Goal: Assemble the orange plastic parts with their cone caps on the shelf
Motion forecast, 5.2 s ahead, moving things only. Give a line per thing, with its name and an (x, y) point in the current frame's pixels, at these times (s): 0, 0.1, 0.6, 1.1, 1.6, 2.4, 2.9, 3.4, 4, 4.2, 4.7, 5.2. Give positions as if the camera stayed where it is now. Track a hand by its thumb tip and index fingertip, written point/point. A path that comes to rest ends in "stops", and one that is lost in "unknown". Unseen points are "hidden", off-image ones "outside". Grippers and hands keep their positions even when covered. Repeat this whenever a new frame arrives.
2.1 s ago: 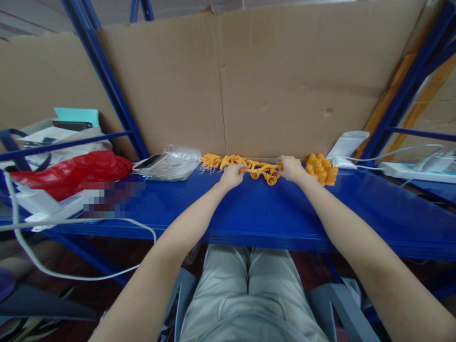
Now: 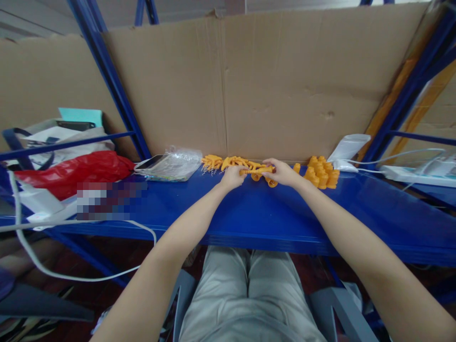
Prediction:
right hand: (263, 173)/(260, 163) (264, 173)/(261, 162) (263, 160)/(268, 173) (264, 162)/(267, 175) (262, 169)/(263, 175) (260, 169)/(263, 173) (261, 172)/(262, 173) (262, 165)/(265, 173) (267, 160)/(261, 168) (270, 162)/(269, 162) (269, 184)/(265, 175) (272, 163)/(266, 161)

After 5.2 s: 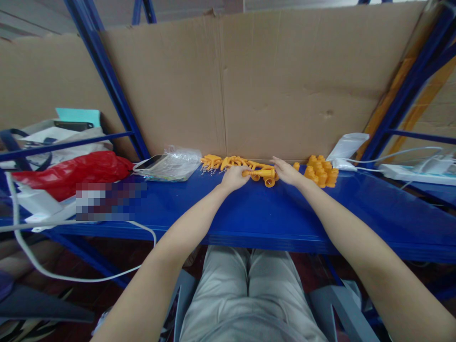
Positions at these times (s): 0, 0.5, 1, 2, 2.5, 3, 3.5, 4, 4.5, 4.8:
orange branched plastic part: (251, 173) (251, 173) (251, 173) (251, 180) (250, 177) (262, 168) (269, 168) hidden hidden hidden
orange cone cap: (267, 174) (267, 173) (267, 174) (263, 187) (258, 186) (264, 177) (271, 173) stops
left hand: (248, 175)/(251, 171) (247, 174)/(251, 170) (247, 174)/(250, 170) (245, 180)/(250, 177) (243, 176)/(251, 175) (260, 165)/(267, 166) (266, 169)/(274, 168) (246, 172)/(256, 169) (249, 169)/(252, 171) (248, 166)/(252, 165)
right hand: (271, 163)/(265, 160) (262, 177)/(260, 175) (267, 163)/(266, 168) (272, 170)/(269, 172) (273, 169)/(270, 172) (274, 170)/(270, 173) (278, 170)/(273, 172) stops

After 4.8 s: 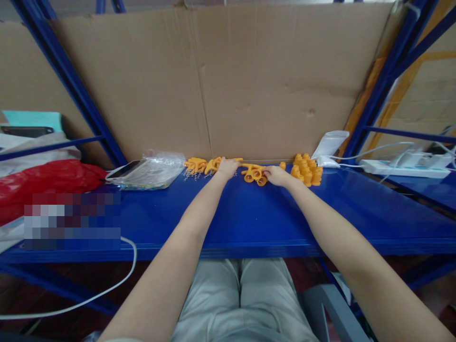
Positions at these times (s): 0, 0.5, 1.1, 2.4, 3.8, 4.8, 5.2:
orange cone cap: (282, 166) (280, 167) (278, 168) (267, 162) (259, 165) (252, 167) (248, 172)
left hand: (235, 167)/(239, 166) (229, 157)/(229, 159) (235, 177)/(234, 179) (227, 184)/(229, 183) (229, 179)/(229, 176) (231, 178)/(230, 174) (232, 183)/(232, 178)
right hand: (265, 172)/(260, 175) (276, 169)/(273, 160) (276, 169)/(273, 163) (269, 165)/(265, 158) (263, 169)/(253, 163) (258, 169)/(245, 163) (255, 171)/(241, 167)

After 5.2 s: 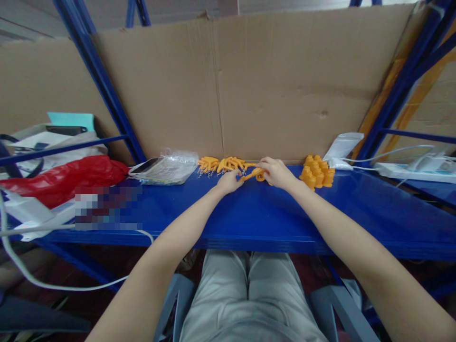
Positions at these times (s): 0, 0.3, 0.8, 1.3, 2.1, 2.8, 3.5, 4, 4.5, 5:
orange branched plastic part: (244, 179) (245, 178) (243, 174) (242, 173) (244, 168) stops
left hand: (243, 182)/(242, 177) (246, 183)/(247, 181) (242, 178)/(242, 173) (241, 178)/(240, 172) (242, 173)/(244, 164) (240, 172)/(242, 164) (239, 172)/(243, 166) stops
right hand: (265, 171)/(252, 166) (266, 169)/(254, 164) (266, 169)/(253, 162) (264, 171)/(252, 164) (266, 170)/(257, 160) (264, 169)/(262, 159) (260, 168)/(266, 171) stops

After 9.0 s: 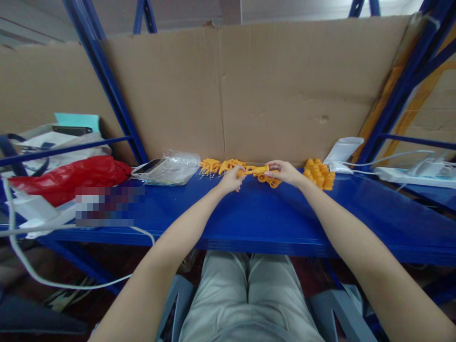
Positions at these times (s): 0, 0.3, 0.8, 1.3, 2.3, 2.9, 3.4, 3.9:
orange branched plastic part: (246, 173) (246, 173) (246, 172) (245, 170) (273, 164) (272, 170) (271, 169) hidden
orange cone cap: (261, 170) (262, 171) (262, 170) (261, 169) (286, 167) (281, 172) (279, 173) (276, 172)
right hand: (262, 174)/(263, 167) (261, 174)/(265, 169) (262, 173)/(264, 169) (261, 176)/(262, 167) (276, 169)/(283, 168) (280, 173)/(279, 175) (278, 172)/(274, 173) (276, 173)/(272, 177)

